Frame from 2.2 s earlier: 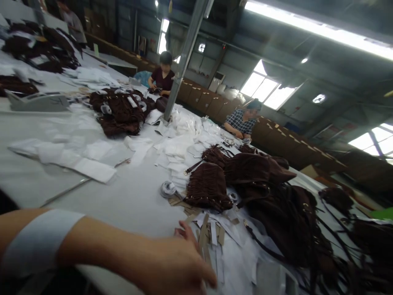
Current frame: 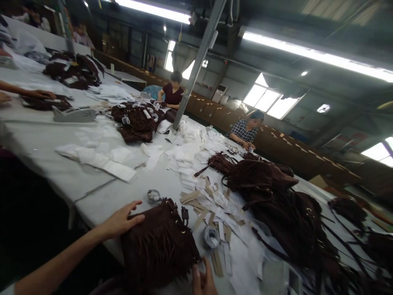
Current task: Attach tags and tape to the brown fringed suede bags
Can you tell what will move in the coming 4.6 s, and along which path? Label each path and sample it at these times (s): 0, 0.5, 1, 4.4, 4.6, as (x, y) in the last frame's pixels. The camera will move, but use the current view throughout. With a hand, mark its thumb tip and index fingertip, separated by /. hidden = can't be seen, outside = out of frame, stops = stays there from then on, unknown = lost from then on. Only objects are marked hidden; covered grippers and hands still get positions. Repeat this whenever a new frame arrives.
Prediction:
brown fringed suede bag: (160, 244) (163, 252) (164, 251) (160, 261) (160, 261)
left hand: (142, 214)/(142, 205) (145, 251)/(147, 236) (168, 228)/(167, 243) (170, 239)/(175, 236) unknown
right hand: (196, 266)/(200, 256) (182, 222)/(190, 213) (179, 251)/(171, 238) (184, 237)/(180, 234) (191, 233)/(187, 233)

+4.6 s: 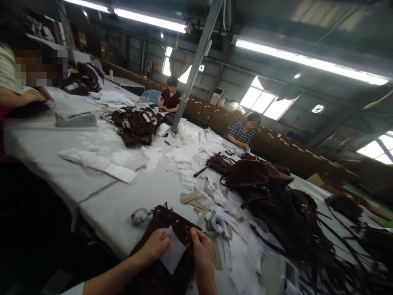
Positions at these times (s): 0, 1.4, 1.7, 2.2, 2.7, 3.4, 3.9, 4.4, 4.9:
white wrapping paper tag: hidden (174, 238) (168, 237) (165, 238) (169, 241) (169, 246) (167, 255) (165, 255) (163, 253)
right hand: (191, 228)/(187, 229) (173, 251)/(170, 244) (172, 251)/(170, 245) (171, 233)/(167, 241) (175, 235)/(173, 251) (176, 234)/(171, 253) outside unknown

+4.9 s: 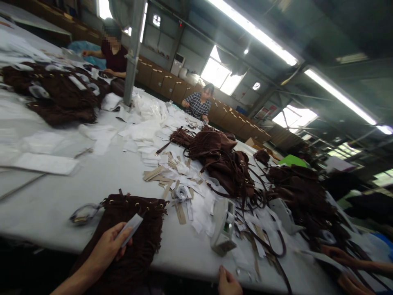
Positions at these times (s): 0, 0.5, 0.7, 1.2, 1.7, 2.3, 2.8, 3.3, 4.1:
white wrapping paper tag: (130, 229) (133, 225) (134, 226) (133, 224) (133, 236) (132, 237) (133, 236) (133, 231) (131, 229)
piece of clear tape: hidden hidden hidden hidden hidden hidden (233, 250) (161, 241) (132, 232)
left hand: (136, 226)/(134, 235) (136, 224)/(135, 233) (135, 227)/(137, 231) (132, 221)/(137, 225) (130, 239)/(131, 244) (129, 239)/(126, 244) (130, 240)/(126, 247) (133, 232)/(131, 237) (131, 236)/(130, 238)
right hand: (223, 257)/(223, 269) (139, 219)/(141, 230) (138, 217)/(143, 234) (142, 219)/(141, 231) (154, 219)/(152, 228) (235, 232)/(234, 238) (232, 247)/(227, 256) (160, 240)/(159, 247) (132, 232)/(137, 248)

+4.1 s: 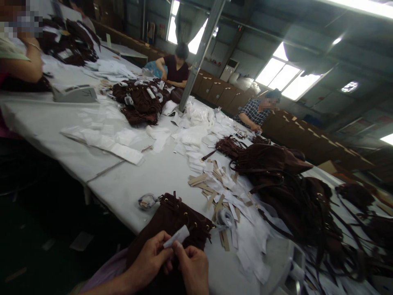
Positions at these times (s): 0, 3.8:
brown fringed suede bag: (169, 242) (161, 230)
coiled strap wrapped in white paper: (225, 218) (191, 231)
left hand: (178, 247)/(175, 247) (187, 193)/(182, 187)
right hand: (177, 241)/(179, 260) (197, 225)/(190, 224)

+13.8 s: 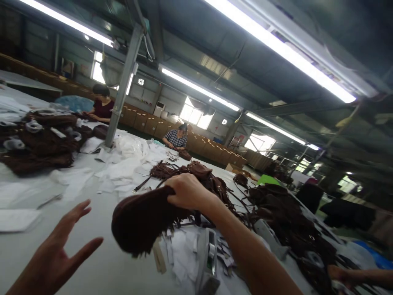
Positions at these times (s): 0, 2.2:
brown fringed suede bag with loose strap: (146, 220) (107, 276)
left hand: (99, 235)/(90, 204) (73, 270)/(72, 266)

